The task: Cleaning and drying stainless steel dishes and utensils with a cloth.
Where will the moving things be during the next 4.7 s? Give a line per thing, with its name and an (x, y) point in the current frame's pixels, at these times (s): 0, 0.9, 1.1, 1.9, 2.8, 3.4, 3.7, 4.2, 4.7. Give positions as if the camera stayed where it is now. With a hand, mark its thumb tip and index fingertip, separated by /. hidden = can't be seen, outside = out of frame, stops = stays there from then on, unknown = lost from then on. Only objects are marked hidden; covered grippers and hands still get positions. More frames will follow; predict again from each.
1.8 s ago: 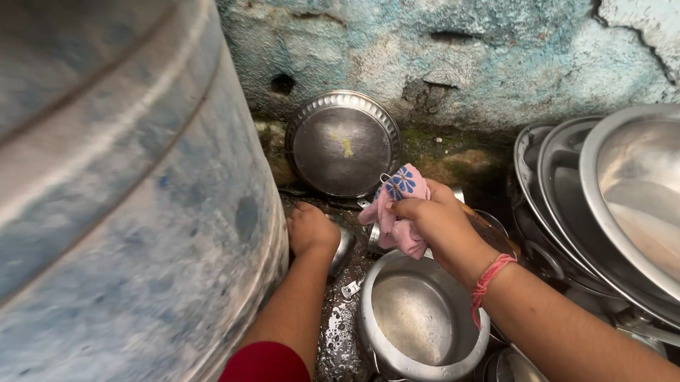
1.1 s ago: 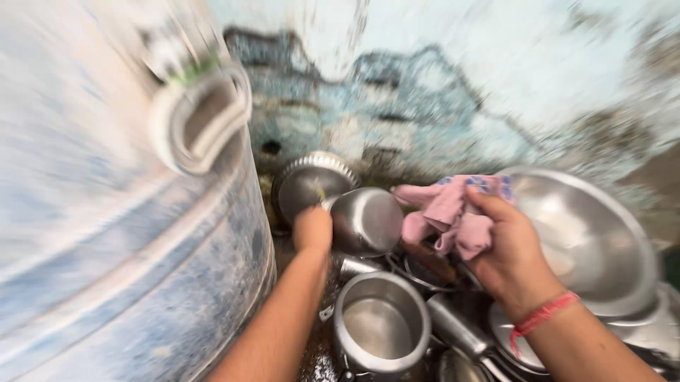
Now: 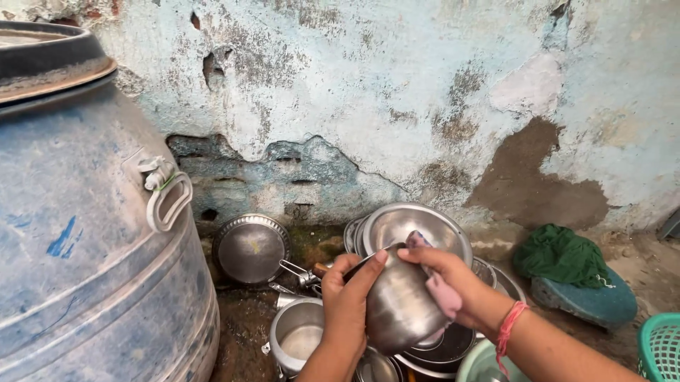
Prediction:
pink cloth with blue flower print: (440, 284) (407, 296) (392, 271) hidden hidden (333, 262) (379, 278) (363, 226) (393, 262)
small round-bellied steel pot: (402, 300) (363, 255) (348, 266) (376, 287) (363, 285) (325, 294) (338, 261) (337, 271) (332, 281)
left hand: (380, 254)/(380, 267) (388, 279)/(345, 221) (373, 292)/(341, 239) (398, 317)/(382, 256) (382, 319)/(389, 267) (313, 247)/(315, 254) (302, 228)/(326, 228) (326, 245)/(331, 243) (358, 296)/(327, 247)
right hand: (404, 250)/(397, 252) (402, 241)/(388, 257) (400, 250)/(391, 256) (368, 291)/(357, 283) (360, 309)/(351, 300) (345, 276)/(342, 244) (365, 227)/(349, 221) (347, 256)/(342, 219) (395, 222)/(380, 239)

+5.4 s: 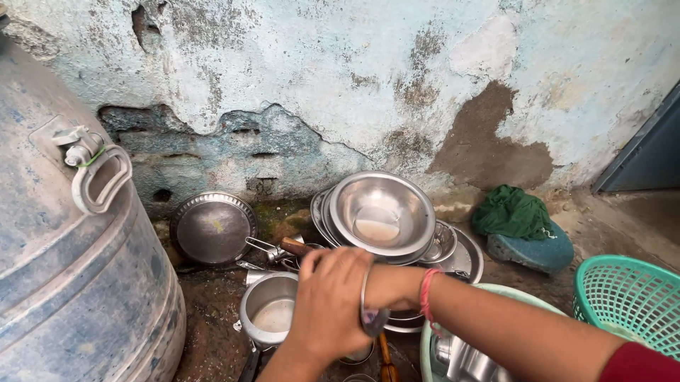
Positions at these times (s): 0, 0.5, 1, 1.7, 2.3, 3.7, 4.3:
pink cloth with blue flower print: (374, 318) (358, 241) (442, 225) (489, 359) (492, 325) outside (386, 361)
small round-bellied steel pot: (359, 299) (371, 297) (435, 253) (488, 356) (513, 364) stops
shallow round steel container: (359, 379) (359, 379) (359, 379) (359, 379) (359, 379) outside (351, 364)
left hand: (376, 311)/(364, 253) (392, 282)/(369, 243) (458, 271)/(424, 228) outside/(465, 347) (457, 375)/(461, 372) outside outside
right hand: (348, 321)/(336, 314) (344, 282)/(381, 272) (434, 259)/(428, 249) (470, 353)/(468, 355) (491, 327)/(497, 320) outside/(370, 376) (377, 365)/(381, 358)

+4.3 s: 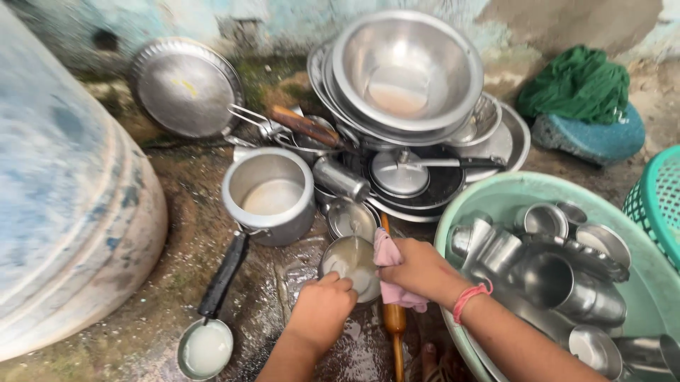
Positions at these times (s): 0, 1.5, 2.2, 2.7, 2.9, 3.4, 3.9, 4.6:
pink cloth with blue flower print: (393, 270) (241, 90) (251, 29) (287, 34) (280, 60) (273, 88) (309, 113) (382, 92)
shallow round steel container: (352, 268) (147, 72) (231, 95) (315, 170) (306, 162) (307, 180) (274, 126) (323, 108)
left hand: (337, 309)/(344, 305) (126, 83)/(128, 78) (139, 90)/(224, 93) (164, 87)/(308, 103) (215, 99)/(299, 104) (245, 98)/(312, 115) (243, 76)/(273, 58) (229, 22)/(270, 39)
right hand: (381, 273)/(388, 266) (231, 56)/(227, 68) outside/(215, 2) (248, 46)/(301, 76) (289, 99)/(326, 73) (297, 164)/(257, 130) (322, 47)/(278, 72) (329, 123)/(330, 113)

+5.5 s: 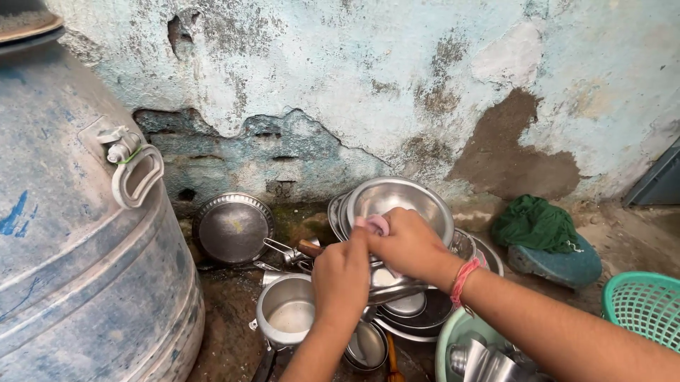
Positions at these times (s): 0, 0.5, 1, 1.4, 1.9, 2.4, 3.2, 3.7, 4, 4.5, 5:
pink cloth with blue flower print: (374, 226) (380, 218) (412, 245) (372, 223) (374, 220) (411, 263) (312, 224) (332, 254) (327, 234) (346, 223) (342, 265)
shallow round steel container: (385, 278) (378, 274) (364, 251) (383, 284) (376, 279) (357, 249) (354, 282) (298, 247) (362, 263) (349, 274) (309, 255)
left hand: (359, 221)/(364, 260) (324, 218)/(350, 246) (260, 241)/(323, 234) (346, 227)/(358, 269) (333, 226)/(348, 250) (272, 226)/(316, 238) (319, 232)/(345, 237) (296, 233)/(320, 239) (369, 245)/(374, 265) (362, 251)/(366, 273) (318, 237)/(333, 255)
right hand: (368, 231)/(377, 239) (376, 209)/(367, 219) (382, 194)/(370, 209) (362, 230)/(383, 247) (371, 213)/(368, 231) (388, 201)/(379, 214) (330, 223)/(326, 217) (332, 239)/(319, 243) (360, 222)/(348, 235) (360, 230)/(346, 239) (337, 241)/(323, 241)

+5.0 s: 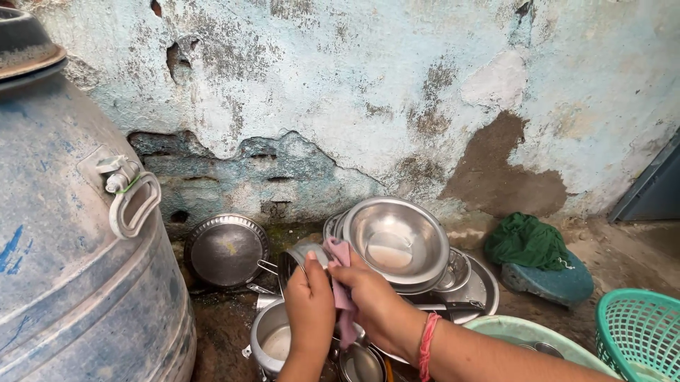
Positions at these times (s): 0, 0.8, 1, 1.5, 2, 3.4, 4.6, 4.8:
pink cloth with blue flower print: (342, 284) (350, 280) (336, 271) (356, 233) (373, 230) (385, 282) (390, 275) (388, 284)
shallow round steel container: (308, 274) (304, 269) (309, 265) (365, 283) (378, 275) (344, 288) stops
left hand: (317, 255)/(332, 274) (321, 249)/(324, 267) (325, 261)/(318, 257) (370, 296)/(375, 284) (377, 305)/(379, 294) (292, 255)/(309, 283) (288, 259)/(301, 266) (296, 254)/(308, 271)
right hand: (337, 260)/(322, 260) (340, 271)/(337, 249) (336, 275)/(332, 262) (350, 244)/(350, 224) (365, 218)/(360, 227) (353, 237)/(348, 260) (361, 229)/(357, 247) (360, 231)/(358, 255)

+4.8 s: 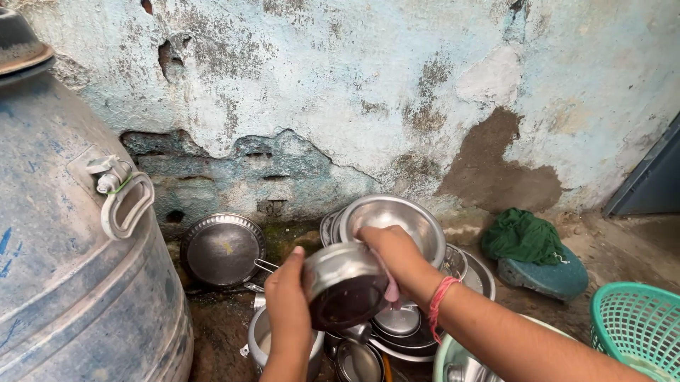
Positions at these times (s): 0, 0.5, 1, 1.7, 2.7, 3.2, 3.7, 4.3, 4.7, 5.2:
pink cloth with blue flower print: (390, 284) (389, 286) hidden hidden (392, 292) (390, 313) (390, 308) (390, 296) (405, 307) hidden
shallow round steel container: (344, 284) (341, 280) (352, 306) (357, 311) (343, 285) (352, 308) (347, 297) (337, 289) (362, 306) (423, 235)
left hand: (297, 255)/(308, 272) (286, 256)/(302, 258) (319, 259)/(335, 301) (332, 258)/(342, 293) (261, 258)/(301, 272) (318, 255)/(330, 306) (293, 245)/(321, 285) (259, 254)/(311, 266) (317, 253)/(335, 291) (428, 238)/(430, 258)
right hand: (361, 231)/(360, 255) (362, 234)/(355, 246) (344, 256)/(359, 274) (344, 255)/(358, 270) (366, 241)/(361, 255) (349, 258)/(361, 274) (361, 248)/(359, 267) (366, 236)/(360, 258) (365, 254)/(371, 268) (438, 218)/(420, 226)

